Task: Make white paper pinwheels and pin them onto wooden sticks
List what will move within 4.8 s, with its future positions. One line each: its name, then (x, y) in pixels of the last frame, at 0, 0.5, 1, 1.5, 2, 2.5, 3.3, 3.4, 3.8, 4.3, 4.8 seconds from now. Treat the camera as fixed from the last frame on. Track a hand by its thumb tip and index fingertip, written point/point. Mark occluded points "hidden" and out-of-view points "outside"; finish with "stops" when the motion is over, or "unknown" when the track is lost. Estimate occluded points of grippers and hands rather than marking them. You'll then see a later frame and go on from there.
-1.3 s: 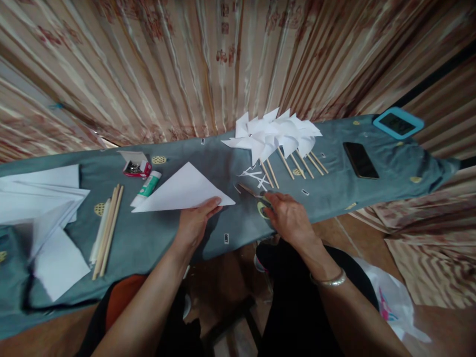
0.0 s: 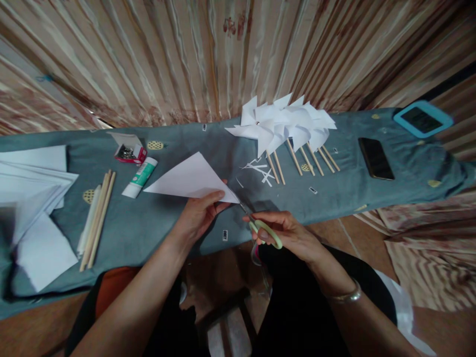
creased white paper square: (194, 181) (196, 180) (197, 181) (200, 182) (203, 182) (200, 183) (200, 199) (197, 202) (193, 215) (192, 229) (184, 241)
scissors with light green handles: (253, 221) (252, 220) (252, 220) (252, 219) (252, 219) (262, 203) (253, 187) (253, 187) (253, 193) (251, 197) (251, 197)
left hand: (227, 194)/(223, 181) (228, 194)/(224, 179) (228, 195)/(224, 185) (230, 197)/(228, 188) (234, 197)/(230, 189) (235, 198)/(228, 188) (221, 229)/(215, 215) (217, 233)/(212, 216) (212, 247)/(207, 229) (204, 245)/(204, 233) (150, 205)/(162, 215)
right hand: (255, 233)/(242, 223) (250, 234)/(241, 222) (249, 233)/(242, 221) (248, 234)/(242, 221) (248, 233)/(243, 222) (259, 212)/(264, 197) (256, 192)/(262, 187) (257, 191)/(262, 189) (259, 196)/(259, 189) (188, 217)/(197, 216) (182, 226)/(191, 224)

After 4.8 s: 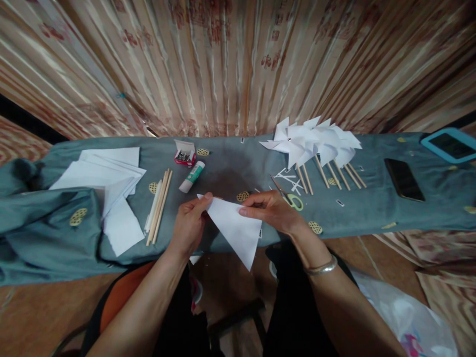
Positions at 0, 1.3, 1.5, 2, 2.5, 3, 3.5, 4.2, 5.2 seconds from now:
creased white paper square: (238, 226) (241, 196) (241, 195) (233, 197) (228, 198) (233, 208) (236, 213) (238, 218) (236, 217)
left hand: (218, 193)/(220, 204) (245, 223)/(227, 187) (244, 220)/(225, 187) (222, 205)/(222, 189) (218, 203)/(220, 191) (221, 212)/(198, 184) (212, 229)/(231, 222) (221, 236)/(226, 233) (218, 222)/(220, 208)
right hand: (237, 213)/(241, 214) (251, 183)/(251, 195) (255, 180)/(255, 196) (255, 195)/(252, 181) (237, 216)/(230, 209) (240, 226)/(233, 219) (248, 233)/(238, 225) (256, 232)/(251, 234) (252, 215)/(248, 209)

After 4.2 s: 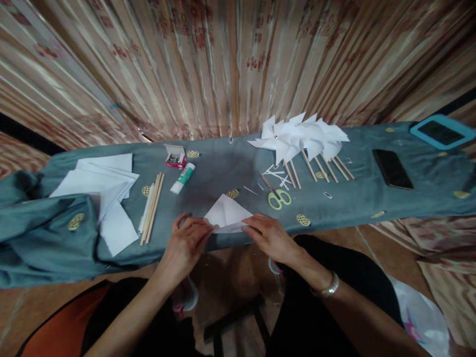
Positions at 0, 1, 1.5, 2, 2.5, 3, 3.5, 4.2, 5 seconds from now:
left hand: (209, 233)/(215, 230) (207, 220)/(210, 207) (207, 220)/(207, 208) (207, 219)/(207, 206) (209, 219)/(214, 214) (211, 218)/(215, 216) (213, 217)/(215, 218) (222, 222)/(226, 222) (224, 226)/(225, 217)
right hand: (243, 227)/(239, 230) (240, 212)/(237, 206) (240, 211)/(239, 204) (239, 209)/(239, 202) (240, 209)/(239, 203) (239, 210)/(238, 203) (233, 213)/(225, 212) (230, 215)/(220, 214) (228, 224)/(221, 209)

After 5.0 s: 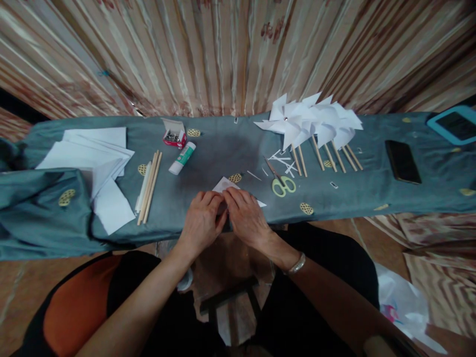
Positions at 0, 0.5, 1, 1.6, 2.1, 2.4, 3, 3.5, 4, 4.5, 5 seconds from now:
creased white paper square: (225, 191) (224, 199) (226, 201) (226, 201) (226, 199) (226, 199) (226, 199) (222, 194) (216, 190) (220, 192) (221, 200)
left hand: (224, 210)/(226, 201) (215, 211)/(215, 207) (197, 215)/(195, 210) (183, 214)/(186, 212) (194, 214)/(189, 209) (202, 210)/(198, 205) (208, 210)/(203, 205) (201, 205)/(202, 206) (200, 215)/(204, 207) (203, 215)/(207, 202) (202, 205)/(196, 189)
right hand: (229, 209)/(222, 193) (241, 206)/(236, 188) (264, 208)/(260, 188) (265, 207)/(260, 188) (266, 207)/(260, 187) (265, 207)/(260, 187) (254, 197)/(251, 182) (237, 188)/(230, 184) (239, 205)/(228, 205) (243, 214)/(233, 214) (249, 216)/(238, 217)

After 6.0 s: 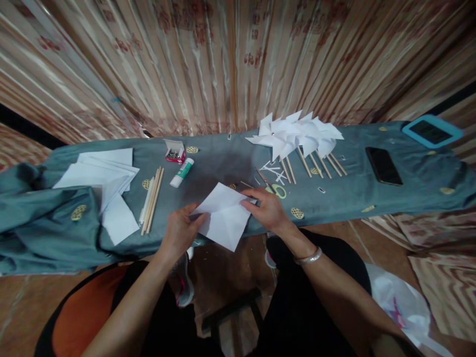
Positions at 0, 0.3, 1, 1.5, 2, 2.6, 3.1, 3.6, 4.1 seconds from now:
creased white paper square: (225, 213) (225, 203) (224, 186) (213, 184) (213, 176) (203, 149) (196, 144) (202, 149) (208, 152)
scissors with light green handles: (272, 187) (272, 187) (272, 187) (272, 187) (268, 187) (250, 198) (246, 198) (237, 199) (236, 198)
left hand: (210, 214)/(209, 210) (206, 208)/(201, 200) (196, 188)/(200, 185) (201, 183)/(201, 176) (199, 174)/(195, 165) (186, 155)/(185, 147) (181, 151)/(180, 142) (187, 157)/(189, 152) (191, 160)/(194, 154)
right hand: (243, 201)/(238, 195) (247, 193)/(246, 189) (251, 173)/(252, 169) (271, 175)/(269, 171) (273, 194)/(270, 189) (254, 204)/(248, 196) (249, 203)/(240, 199) (242, 207)/(230, 202) (236, 207)/(229, 201)

